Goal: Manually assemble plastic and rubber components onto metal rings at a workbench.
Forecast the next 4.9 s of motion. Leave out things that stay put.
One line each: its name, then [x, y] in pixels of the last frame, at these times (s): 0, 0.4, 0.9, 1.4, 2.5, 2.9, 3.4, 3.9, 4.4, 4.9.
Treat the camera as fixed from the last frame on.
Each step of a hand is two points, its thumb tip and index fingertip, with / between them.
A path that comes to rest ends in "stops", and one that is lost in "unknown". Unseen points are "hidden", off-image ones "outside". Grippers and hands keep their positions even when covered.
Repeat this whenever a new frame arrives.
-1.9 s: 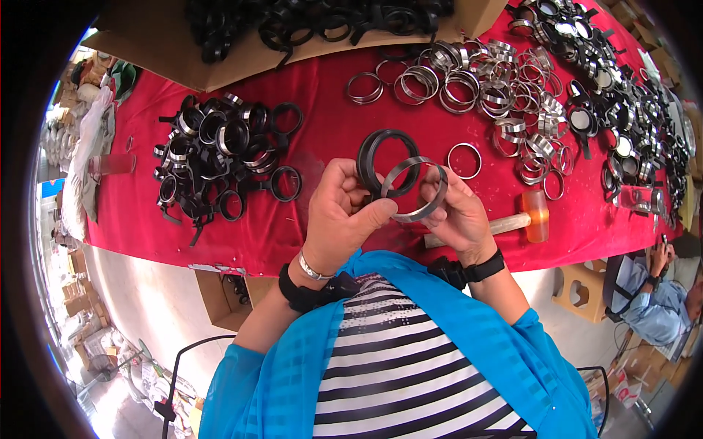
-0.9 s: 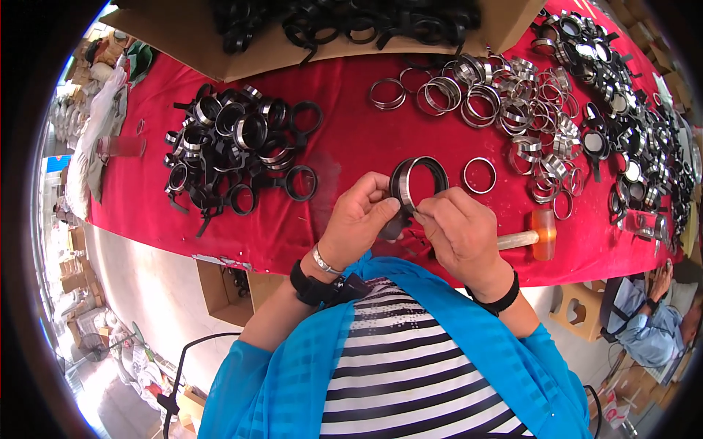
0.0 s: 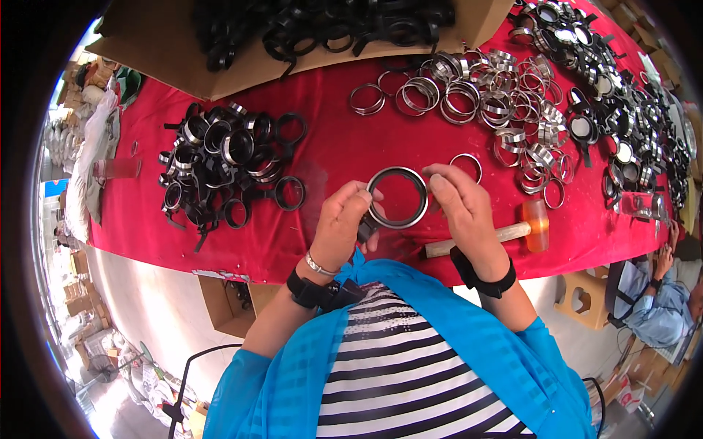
black plastic ring with tab: [395, 199] [404, 205] [402, 216] [315, 158] [330, 190] stops
silver metal ring: [397, 198] [403, 205] [400, 215] [317, 155] hidden hidden hidden hidden hidden hidden
silver metal ring: [367, 99] [367, 99] [367, 99] [367, 99] [425, 175] [451, 146] [457, 142] [455, 151] [480, 142] [475, 156]
black plastic ring with tab: hidden hidden hidden hidden hidden [398, 57] [397, 69] [412, 104] [402, 104] [418, 134]
left hand: [363, 193]/[379, 198] [368, 198]/[384, 203] [388, 216]/[389, 215] [310, 176]/[296, 167] [408, 168]/[414, 172] [426, 135]/[432, 139] [393, 84]/[386, 74] [412, 128]/[402, 125] [388, 121]/[379, 128] [385, 148]/[398, 156]
right hand: [435, 180]/[429, 175] [424, 179]/[416, 184] [404, 183]/[403, 200] [367, 132]/[368, 104] [472, 177]/[476, 163] [460, 161]/[467, 136] [465, 167]/[468, 161] [465, 174]/[467, 170] [511, 138]/[499, 156] [512, 145]/[505, 161]

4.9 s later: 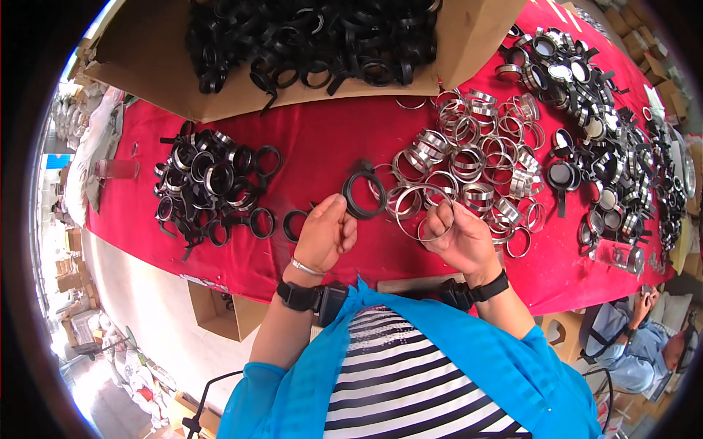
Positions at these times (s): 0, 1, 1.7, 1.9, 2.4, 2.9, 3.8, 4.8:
silver metal ring: [424, 213] [387, 223] [406, 236] [405, 225] [386, 222] [376, 219] [361, 215] [369, 233]
black plastic ring with tab: [365, 194] [381, 220] [371, 256] [369, 232] [372, 223] [371, 221] [357, 217] [367, 234]
left hand: [341, 198]/[353, 207] [382, 239]/[383, 235] [347, 259]/[355, 247] [357, 255]/[355, 242] [368, 252]/[378, 231] [372, 241]/[375, 235] [353, 232]/[357, 231] [367, 258]/[360, 248]
right hand: [461, 207]/[451, 222] [417, 225]/[414, 207] [418, 251]/[419, 245] [415, 244]/[416, 240] [400, 240]/[399, 235] [386, 246]/[385, 240] [381, 241]/[379, 230] [393, 210]/[384, 214]

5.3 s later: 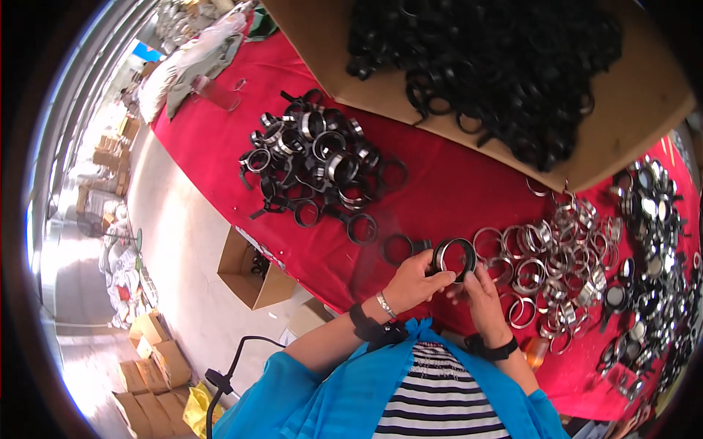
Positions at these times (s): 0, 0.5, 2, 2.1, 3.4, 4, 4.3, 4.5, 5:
silver metal ring: [454, 260] [346, 166] [372, 179] stops
black plastic ring with tab: [455, 260] [348, 167] [373, 177] stops
black plastic ring with tab: hidden hidden [471, 248] [469, 253] [479, 274] [489, 275] [495, 283] [495, 299] [447, 322]
silver metal ring: hidden hidden [488, 283] [487, 281] [487, 280] [489, 278] [489, 288] [486, 310] [497, 326]
wide silver metal ring: hidden hidden [495, 288] [494, 286] [508, 290] [549, 290] [529, 274] [511, 253] [511, 253]
left hand: [449, 272]/[443, 269] [389, 176]/[380, 155] [474, 264]/[480, 253] [470, 265]/[477, 254] [474, 284]/[476, 285] [471, 271]/[471, 283] [467, 273]/[465, 289] [471, 285]/[466, 301] [440, 329]/[453, 296]
right hand: [469, 275]/[461, 259] [480, 279]/[473, 277] [497, 310]/[499, 296] [488, 309]/[494, 295] [503, 314]/[507, 316] [536, 303]/[548, 292] [525, 303]/[533, 292] [524, 296]/[522, 288] [506, 335]/[504, 336]

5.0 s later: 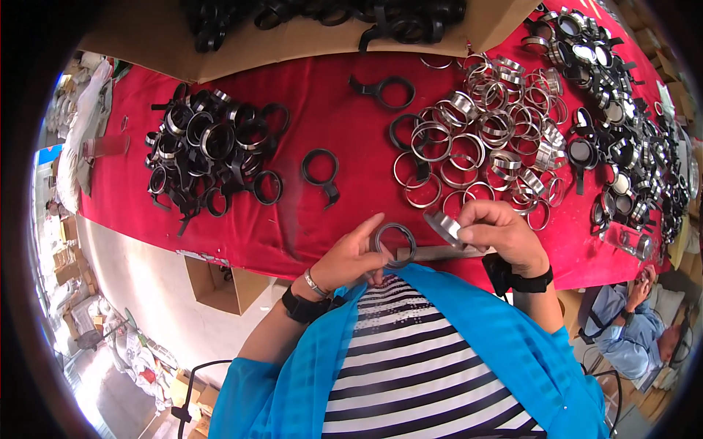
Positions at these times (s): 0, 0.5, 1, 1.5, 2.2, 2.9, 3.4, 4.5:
black plastic ring with tab: [393, 245] [382, 225] [384, 211] [383, 211] [384, 209] [305, 169] [286, 161] [286, 162]
silver metal ring: [445, 229] [394, 217] [389, 210] [390, 209] [386, 209] [305, 169] [289, 159] [286, 160]
left hand: [386, 256]/[389, 213] [376, 240]/[385, 212] [383, 241]/[386, 222] [381, 238]/[383, 223] [364, 225]/[370, 217] [303, 186]/[298, 178] [292, 187]/[279, 170] [402, 142]/[424, 140]
right hand: [461, 237]/[460, 238] [408, 229]/[409, 222] [396, 237]/[396, 229] [396, 240]/[394, 232] [412, 189]/[402, 192] [415, 203]/[409, 208] [401, 172]/[403, 156] [441, 177]/[429, 171]

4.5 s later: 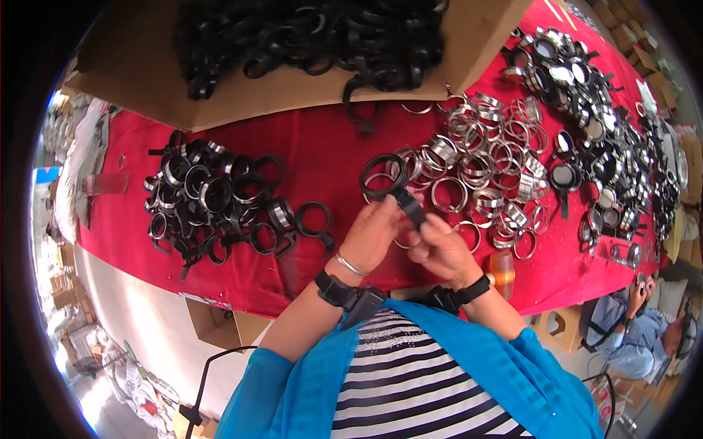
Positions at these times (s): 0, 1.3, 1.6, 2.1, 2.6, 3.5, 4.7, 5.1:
black plastic ring with tab: [383, 176] [331, 218] [345, 220] [354, 217] [377, 235] [372, 244] [254, 196] [254, 196]
silver metal ring: [409, 232] [394, 245] [385, 244] [399, 251] [382, 234] [374, 245] [254, 196] [254, 196]
silver metal ring: [379, 188] [379, 188] [379, 188] [379, 188] [379, 188] [379, 188] [390, 207] [414, 171]
left hand: [388, 194]/[409, 189] [339, 235]/[343, 226] [351, 234]/[358, 223] [365, 246]/[364, 226] [382, 260]/[375, 248] [360, 244]/[370, 248] [375, 211]/[376, 194] [401, 175]/[406, 166]
right hand: [426, 223]/[414, 218] [402, 229]/[396, 222] [403, 234]/[398, 219] [409, 265]/[410, 258] [394, 257]/[389, 250] [398, 228]/[386, 229] [417, 209]/[407, 209] [438, 198]/[430, 196]

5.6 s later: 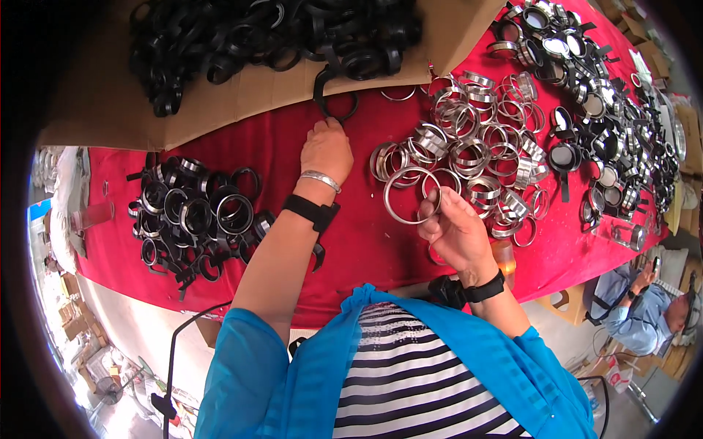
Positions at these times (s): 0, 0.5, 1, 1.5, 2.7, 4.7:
silver metal ring: [412, 195] [403, 229] [400, 231] [403, 222] [381, 251] [364, 248]
black plastic ring with tab: [339, 103] [363, 203] [364, 187] [367, 208] [379, 257] [361, 254]
left hand: [343, 140]/[333, 132] [355, 243]/[361, 234] [365, 213]/[349, 206] [374, 236]/[371, 209] [355, 254]/[371, 253] [352, 257]/[357, 263]
right hand: [446, 197]/[435, 198] [442, 215]/[427, 213] [409, 243]/[410, 238] [415, 239]/[415, 235] [397, 228]/[390, 222] [387, 263]/[383, 251]

